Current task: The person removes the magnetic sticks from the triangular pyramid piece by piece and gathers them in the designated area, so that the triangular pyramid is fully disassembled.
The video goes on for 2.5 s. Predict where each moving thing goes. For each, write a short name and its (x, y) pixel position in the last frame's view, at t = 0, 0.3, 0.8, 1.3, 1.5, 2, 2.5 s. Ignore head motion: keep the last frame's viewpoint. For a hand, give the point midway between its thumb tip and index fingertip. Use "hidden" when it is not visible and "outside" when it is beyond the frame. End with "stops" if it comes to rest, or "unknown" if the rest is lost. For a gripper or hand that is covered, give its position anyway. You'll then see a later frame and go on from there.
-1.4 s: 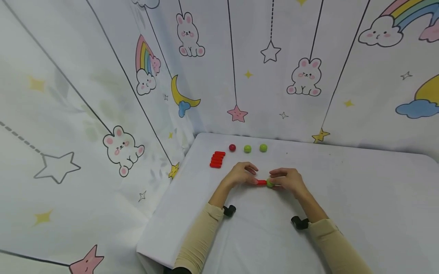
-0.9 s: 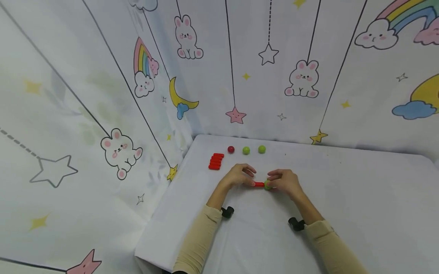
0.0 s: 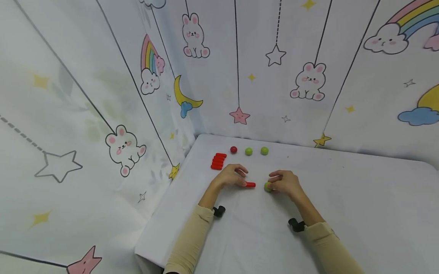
red magnetic stick: (250, 185) (239, 183) (224, 175) (218, 173) stops
green magnetic ball: (268, 186) (268, 186) (268, 187) (268, 187) (268, 187) (268, 187) (277, 168)
left hand: (249, 179) (238, 177) (221, 171) (215, 167) (213, 167) (213, 166) (215, 160)
right hand: (271, 182) (270, 182) (271, 182) (270, 183) (270, 183) (270, 184) (278, 167)

